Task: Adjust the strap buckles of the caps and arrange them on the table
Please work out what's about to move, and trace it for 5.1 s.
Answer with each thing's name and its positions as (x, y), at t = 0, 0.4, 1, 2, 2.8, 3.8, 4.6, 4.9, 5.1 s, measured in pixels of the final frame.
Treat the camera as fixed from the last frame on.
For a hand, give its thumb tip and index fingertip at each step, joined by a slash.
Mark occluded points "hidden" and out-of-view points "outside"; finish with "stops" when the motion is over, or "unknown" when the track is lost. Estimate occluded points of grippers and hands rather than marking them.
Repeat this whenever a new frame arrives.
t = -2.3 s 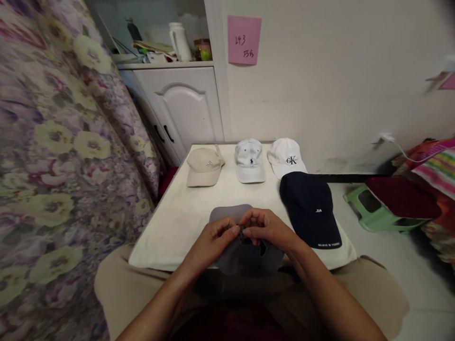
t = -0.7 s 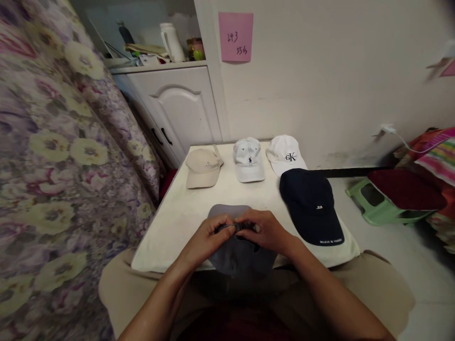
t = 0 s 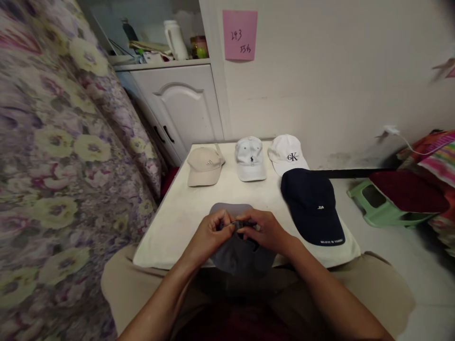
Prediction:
left hand: (238, 224)/(226, 230) (240, 225)/(237, 232) (242, 228)/(233, 235) (238, 223)/(231, 226) (237, 227)/(227, 232) (233, 225)/(224, 225) (235, 232)/(226, 232) stops
right hand: (239, 231)/(235, 225) (237, 234)/(235, 231) (245, 223)/(249, 228) (239, 231)/(237, 224) (238, 232)/(237, 226) (248, 249)/(237, 236) (245, 229)/(246, 231) stops

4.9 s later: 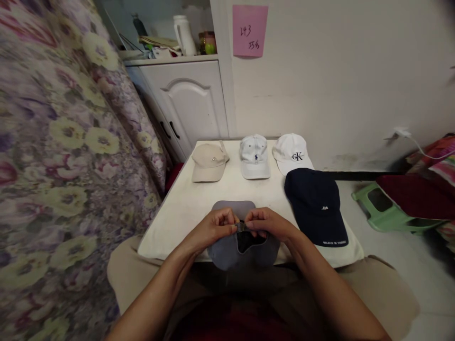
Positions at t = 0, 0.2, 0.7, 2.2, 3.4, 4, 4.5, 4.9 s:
left hand: (240, 228)/(229, 228) (240, 229)/(231, 229) (242, 232)/(233, 231) (242, 225)/(235, 221) (243, 228)/(233, 225) (239, 220)/(235, 223) (239, 219)/(231, 230) (239, 223)/(230, 230)
right hand: (245, 227)/(247, 228) (246, 225)/(247, 227) (242, 228)/(245, 230) (247, 215)/(248, 217) (245, 238)/(240, 222) (243, 230)/(239, 222) stops

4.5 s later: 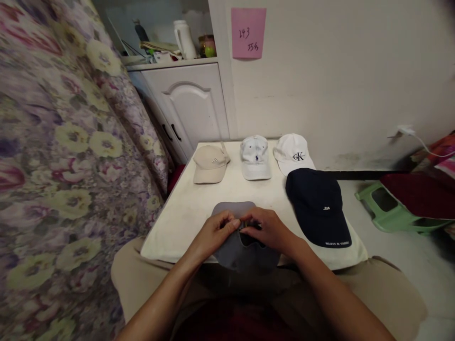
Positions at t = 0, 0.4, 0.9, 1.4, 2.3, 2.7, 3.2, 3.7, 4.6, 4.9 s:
left hand: (240, 220)/(232, 231) (240, 224)/(231, 231) (240, 225)/(230, 232) (243, 225)/(233, 231) (241, 229)/(236, 237) (241, 232)/(235, 238) (242, 234)/(238, 240) (241, 232)/(238, 237) (242, 227)/(228, 230) (242, 228)/(235, 223)
right hand: (243, 230)/(241, 224) (245, 231)/(242, 224) (245, 232)/(242, 226) (244, 233)/(240, 227) (242, 235)/(241, 227) (244, 229)/(247, 232) (242, 231)/(248, 234) (240, 230)/(246, 235) (243, 227)/(249, 233) (244, 227)/(249, 232)

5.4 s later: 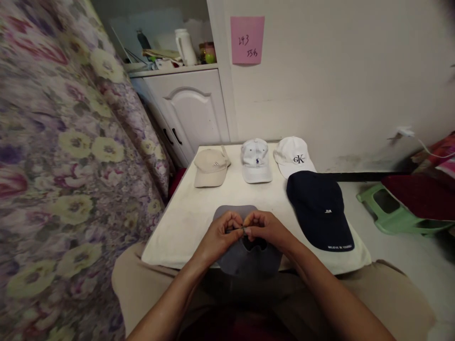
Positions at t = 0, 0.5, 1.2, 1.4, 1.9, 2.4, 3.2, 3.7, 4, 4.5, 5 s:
left hand: (248, 230)/(242, 227) (247, 226)/(244, 225) (248, 228)/(244, 233) (247, 228)/(243, 233) (247, 231)/(242, 234) (245, 232)/(243, 235) stops
right hand: (243, 232)/(247, 229) (246, 231)/(249, 228) (250, 225)/(248, 223) (251, 227)/(247, 223) (251, 234)/(246, 225) (252, 236)/(246, 228) (252, 234)/(244, 226) (249, 233)/(243, 230) (248, 232)/(246, 228) (248, 232)/(254, 233) (246, 227)/(252, 233)

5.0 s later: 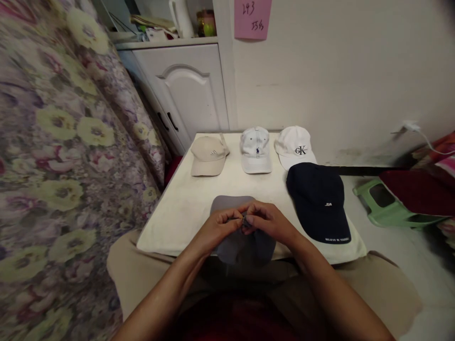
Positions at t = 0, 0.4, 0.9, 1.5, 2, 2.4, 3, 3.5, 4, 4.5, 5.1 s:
left hand: (245, 222)/(242, 229) (244, 221)/(240, 225) (245, 226)/(245, 217) (246, 224)/(242, 222) stops
right hand: (245, 219)/(250, 225) (245, 218)/(250, 221) (246, 220)/(251, 223) (246, 220)/(250, 222) (246, 220)/(248, 220) (250, 217)/(251, 217) (249, 224)/(248, 221) (249, 214)/(251, 215) stops

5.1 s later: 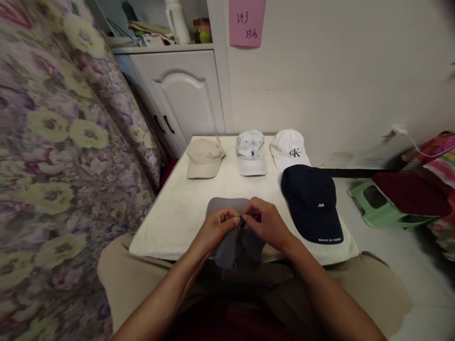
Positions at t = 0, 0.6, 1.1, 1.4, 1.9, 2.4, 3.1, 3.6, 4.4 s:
left hand: (243, 219)/(238, 222) (241, 220)/(236, 222) (241, 222)/(237, 222) (241, 223)/(239, 218) (239, 222)/(231, 214) (231, 219)/(229, 220) (236, 223)/(229, 227) (233, 224)/(227, 227) (237, 229)/(232, 234)
right hand: (244, 217)/(245, 218) (244, 218)/(246, 217) (246, 221)/(242, 217) (242, 232)/(233, 214) (239, 232)/(235, 219) (237, 231)/(235, 219) (234, 231)/(232, 220) (235, 231)/(234, 220) (237, 238)/(233, 225)

